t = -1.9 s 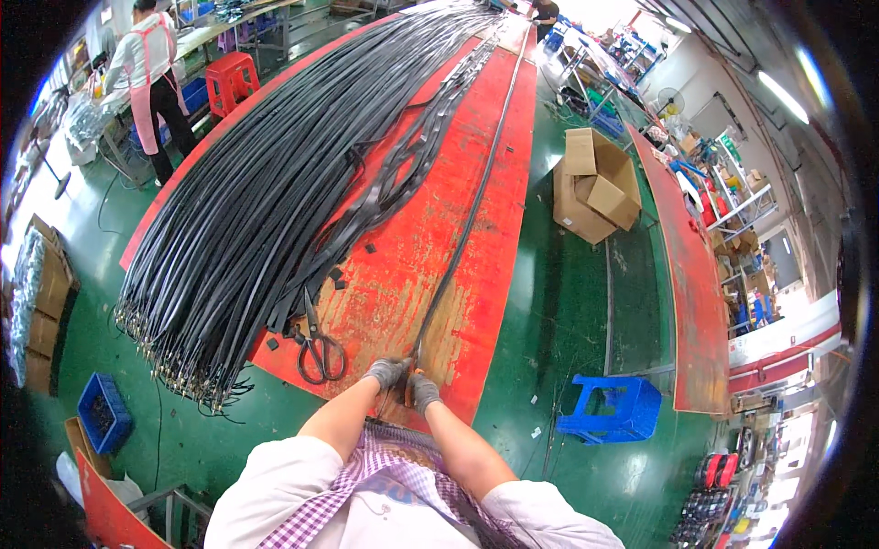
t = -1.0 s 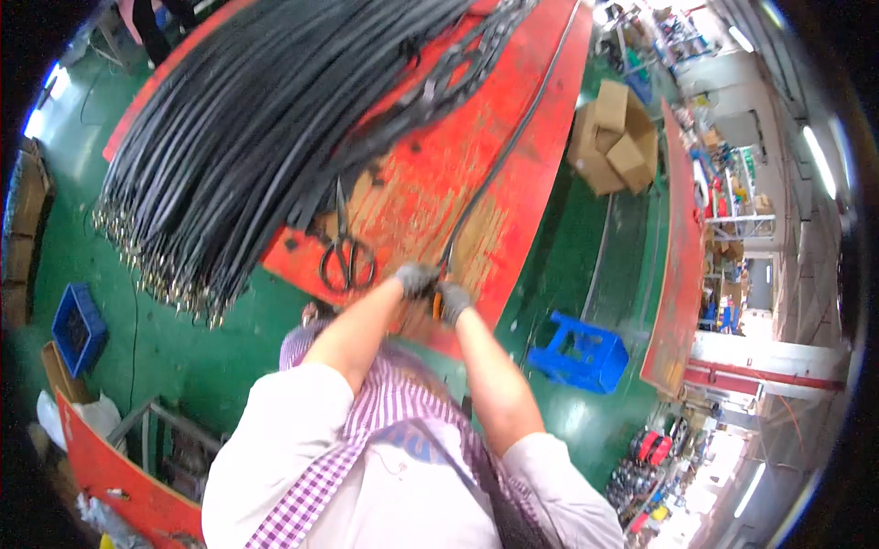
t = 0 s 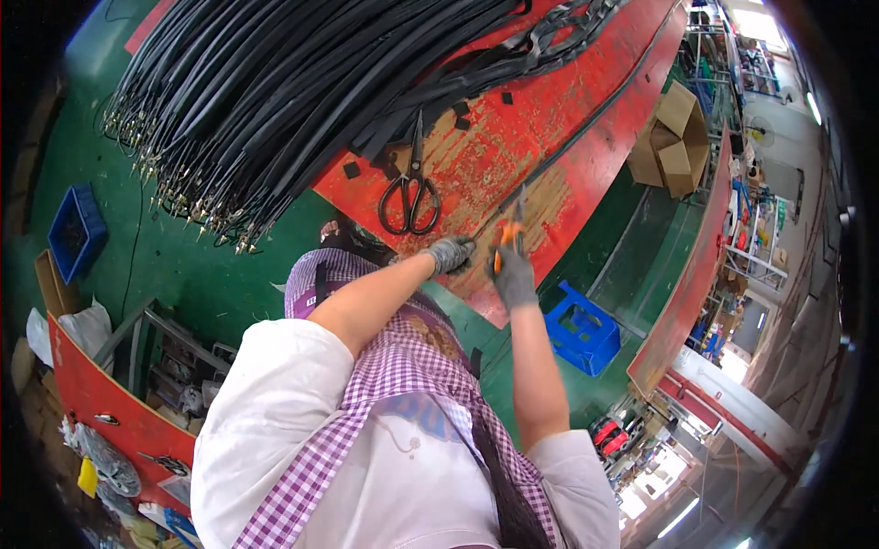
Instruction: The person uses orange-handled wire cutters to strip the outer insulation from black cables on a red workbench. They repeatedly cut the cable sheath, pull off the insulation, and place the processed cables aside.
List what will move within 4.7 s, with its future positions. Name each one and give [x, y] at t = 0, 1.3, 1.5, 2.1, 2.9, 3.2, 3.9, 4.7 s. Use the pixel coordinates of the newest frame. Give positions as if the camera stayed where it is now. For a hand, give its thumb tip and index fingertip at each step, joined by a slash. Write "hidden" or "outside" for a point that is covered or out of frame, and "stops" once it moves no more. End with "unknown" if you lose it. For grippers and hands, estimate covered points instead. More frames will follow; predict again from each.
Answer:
orange-handled pliers: [512, 231] [483, 174] stops
large black scissors: [411, 189] [455, 292] [451, 288] [446, 289] [434, 338] [430, 328] [426, 199] [426, 199]
long black sleeved cable: [584, 126] [546, 179] [549, 188] [549, 183] [562, 176] [562, 176] [601, 140] [714, 118]
thin black pull wire: hidden [371, 288] [419, 269] [419, 316] [409, 319] [388, 315] [454, 268] hidden
left hand: [474, 246]/[476, 250] [362, 307]/[359, 300] [378, 323]/[381, 317] [413, 330]/[417, 327] [401, 328]/[405, 324] [386, 321]/[388, 319] [485, 217]/[484, 203] [682, 137]/[675, 148]
right hand: [500, 251]/[499, 240] [446, 277]/[443, 285] [447, 269]/[439, 278] [456, 267]/[432, 281] [437, 336]/[434, 338] [421, 327]/[427, 317] [436, 301]/[434, 294] [476, 330]/[462, 334]

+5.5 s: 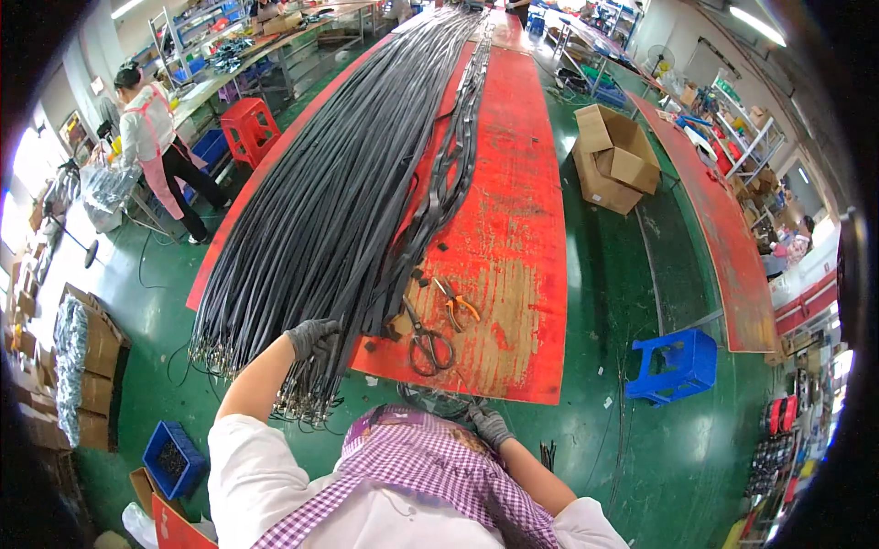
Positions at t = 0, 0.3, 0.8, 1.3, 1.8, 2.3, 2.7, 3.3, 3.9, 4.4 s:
long black sleeved cable: [378, 233] [357, 269] hidden hidden hidden hidden hidden hidden hidden hidden
thin black pull wire: hidden hidden [457, 409] [463, 416] [466, 412] [458, 405] [454, 395] [423, 375] hidden hidden
left hand: [338, 323]/[338, 331] [330, 331]/[331, 340] [338, 353]/[332, 354] [331, 378]/[324, 376] [330, 385]/[319, 382] [330, 387]/[318, 386] [325, 372]/[319, 375] [382, 386]/[387, 378] [309, 426]/[298, 421] [311, 420]/[301, 409]
right hand: [473, 409]/[470, 416] [469, 429]/[466, 421] [460, 430]/[459, 439] [466, 436]/[463, 446] [469, 433]/[466, 442] [460, 423]/[458, 424] [455, 417]/[453, 422] [435, 402]/[423, 384] [460, 406]/[450, 398] [437, 406]/[435, 408]

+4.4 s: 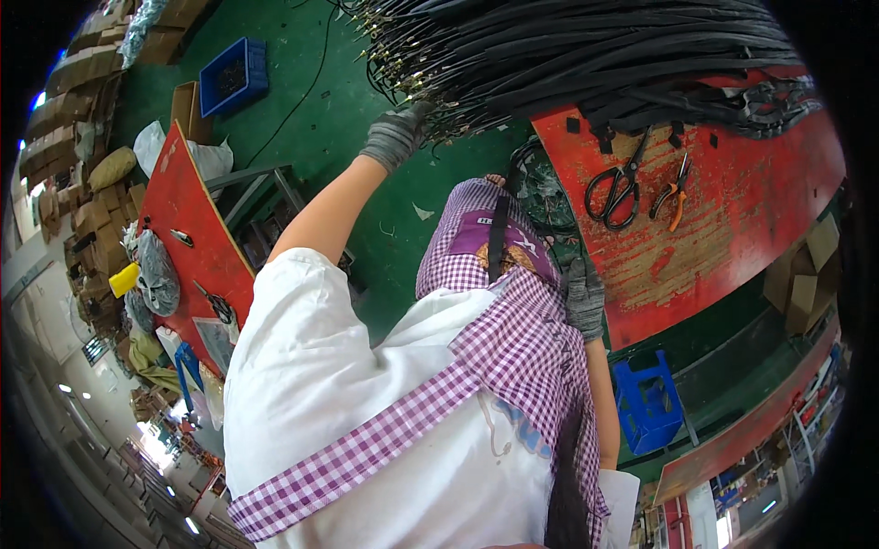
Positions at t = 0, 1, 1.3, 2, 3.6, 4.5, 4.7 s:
flat black sleeve: hidden hidden hidden [765, 131] [792, 158] [757, 232] [725, 236]
thin black pull wire: hidden [604, 244] [594, 138] hidden hidden [520, 130] [541, 231]
left hand: [425, 127]/[423, 106] [648, 230]/[650, 223] [588, 156]/[589, 146] [591, 161]/[595, 152] [582, 165]/[589, 158] [575, 149]/[573, 144] [559, 219]/[553, 216]
right hand: [576, 266]/[568, 260] [583, 266]/[578, 249] [613, 268]/[607, 264] [746, 135]/[743, 140] unknown

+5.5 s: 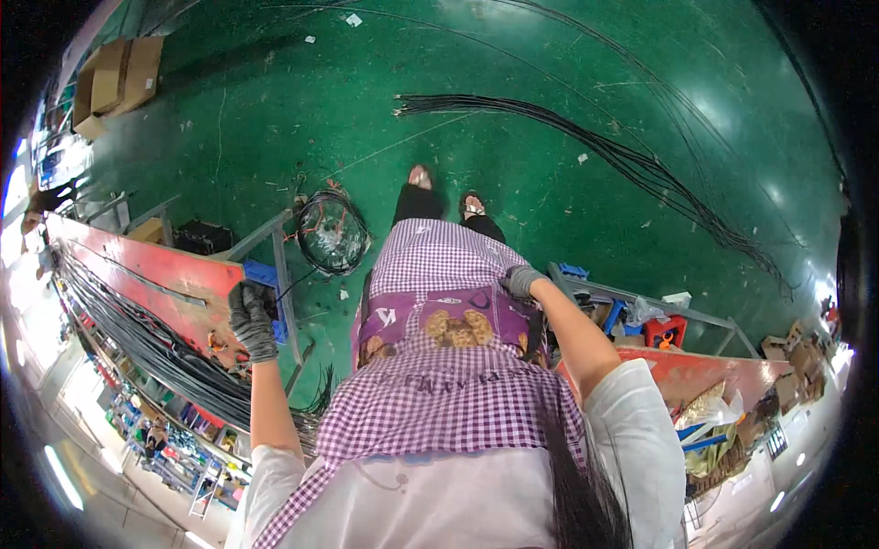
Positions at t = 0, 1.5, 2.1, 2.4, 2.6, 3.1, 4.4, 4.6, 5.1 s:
thin black pull wire: [291, 285] [377, 103] [379, 95] [379, 115] hidden hidden hidden hidden [340, 407]
black cable with ring terminal: [549, 117] [404, 159] [434, 132] [431, 130] [422, 121] [376, 74] [397, 279] [444, 397] [371, 441]
gray cable with brass fitting: hidden hidden [416, 49] [313, 52] [285, 70] [250, 219] [311, 506] [383, 521] outside
left hand: [252, 292]/[253, 286] [394, 102]/[396, 106] [406, 100]/[407, 100] [396, 124]/[398, 127] [313, 140]/[318, 138] [108, 251]/[110, 248] [111, 376]/[95, 358] [146, 441]/[132, 423] [247, 518]/[251, 504]
right hand: [500, 286]/[510, 282] [434, 112]/[431, 109] [427, 62]/[429, 61] [339, 67]/[336, 65] [300, 76]/[303, 75] [291, 230]/[296, 216] [384, 450]/[375, 441] [422, 478]/[406, 474] [401, 525]/[386, 517]

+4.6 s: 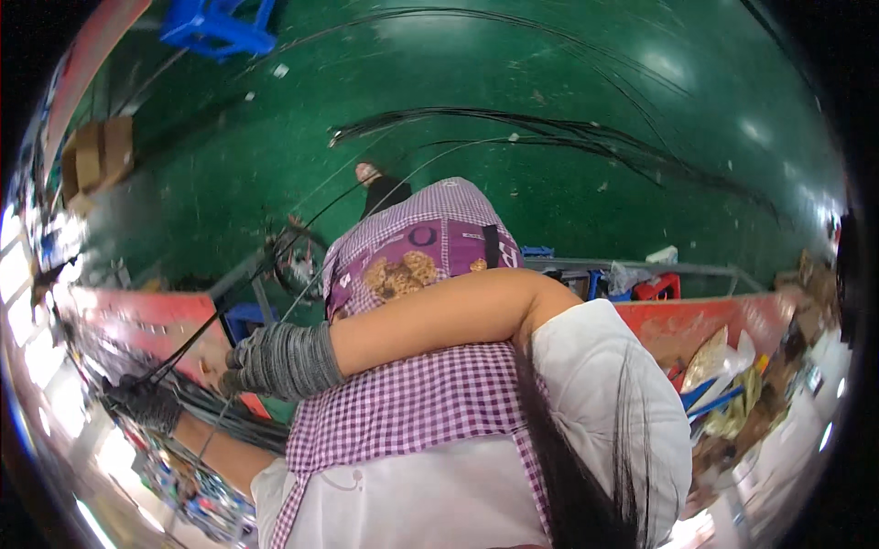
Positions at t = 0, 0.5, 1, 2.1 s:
thin black pull wire: hidden [265, 377] [269, 384] [217, 432]
black cable with ring terminal: [233, 299] [257, 349] [278, 368] [226, 436]
gray cable with brass fitting: [220, 419] [266, 498] [234, 465] [218, 392]
left hand: [114, 382]/[108, 373] [191, 471]/[197, 462] [230, 438]/[229, 433] [204, 437]/[200, 428]
right hand: [254, 389]/[242, 384] [284, 467]/[273, 459] [248, 454]/[242, 450] [223, 396]/[221, 390]

